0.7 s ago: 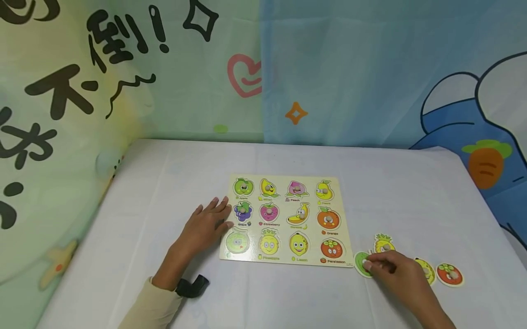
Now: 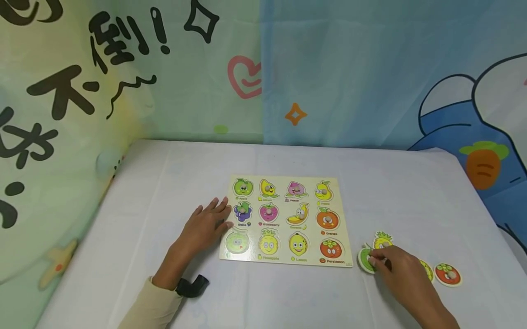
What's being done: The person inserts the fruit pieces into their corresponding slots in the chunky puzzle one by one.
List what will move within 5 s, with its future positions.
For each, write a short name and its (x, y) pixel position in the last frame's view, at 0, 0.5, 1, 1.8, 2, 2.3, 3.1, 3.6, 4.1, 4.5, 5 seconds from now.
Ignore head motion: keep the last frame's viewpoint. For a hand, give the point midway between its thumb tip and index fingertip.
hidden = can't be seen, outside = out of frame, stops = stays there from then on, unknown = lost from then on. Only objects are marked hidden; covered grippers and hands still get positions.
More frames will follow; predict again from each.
green watermelon puzzle piece: (368, 260) (350, 245) (318, 237) (259, 239) (248, 240) (242, 242) (237, 242) stops
right hand: (375, 255) (358, 242) (328, 237) (272, 237) (262, 237) (255, 238) (248, 236) (247, 236) (247, 237) (257, 235) (288, 227)

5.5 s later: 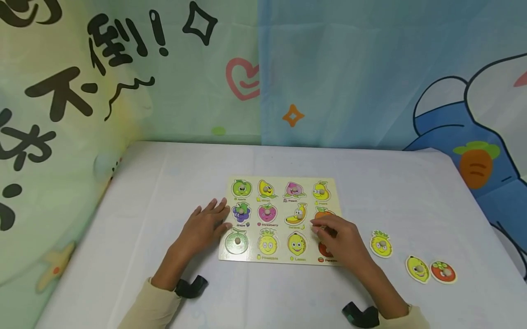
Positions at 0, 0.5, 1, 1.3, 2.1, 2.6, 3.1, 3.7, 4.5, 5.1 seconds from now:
yellow pineapple puzzle piece: (380, 244) (380, 244) (380, 244) (381, 244) (370, 237) (348, 234) (314, 236) (274, 240) (267, 242) (268, 242)
right hand: (320, 225) (350, 225) (379, 229) (389, 236) (379, 234) (358, 231) (325, 234) (287, 238) (278, 239) (278, 238)

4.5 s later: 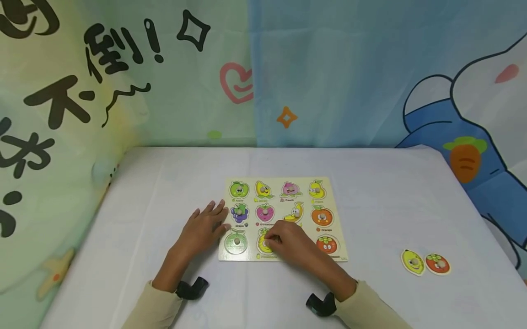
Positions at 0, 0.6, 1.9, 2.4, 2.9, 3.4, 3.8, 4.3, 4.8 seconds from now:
yellow lemon puzzle piece: (413, 262) (413, 262) (413, 262) (413, 262) (412, 261) (411, 261) (411, 262) (399, 246) (365, 235)
right hand: (276, 238) (276, 237) (326, 233) (368, 233) (401, 243) (418, 252) (419, 257) (407, 244) (373, 232)

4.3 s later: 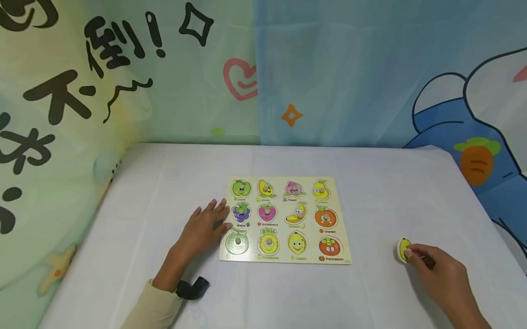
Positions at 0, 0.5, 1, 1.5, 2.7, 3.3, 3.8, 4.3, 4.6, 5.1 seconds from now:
yellow lemon puzzle piece: (405, 250) (370, 238) (340, 237) (308, 240) (298, 242) stops
right hand: (413, 248) (378, 235) (350, 236) (319, 240) (305, 240) (326, 235) (365, 235) (418, 247) (444, 255) (449, 264)

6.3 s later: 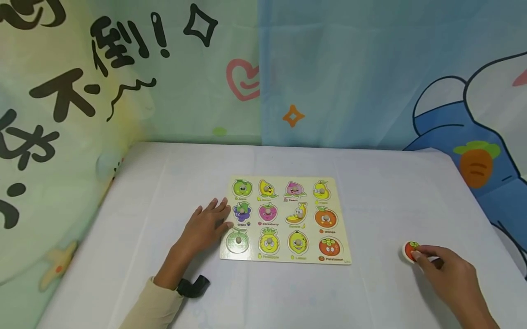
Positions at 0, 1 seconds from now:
red persimmon puzzle piece: (413, 251) (336, 242)
right hand: (423, 247) (347, 238)

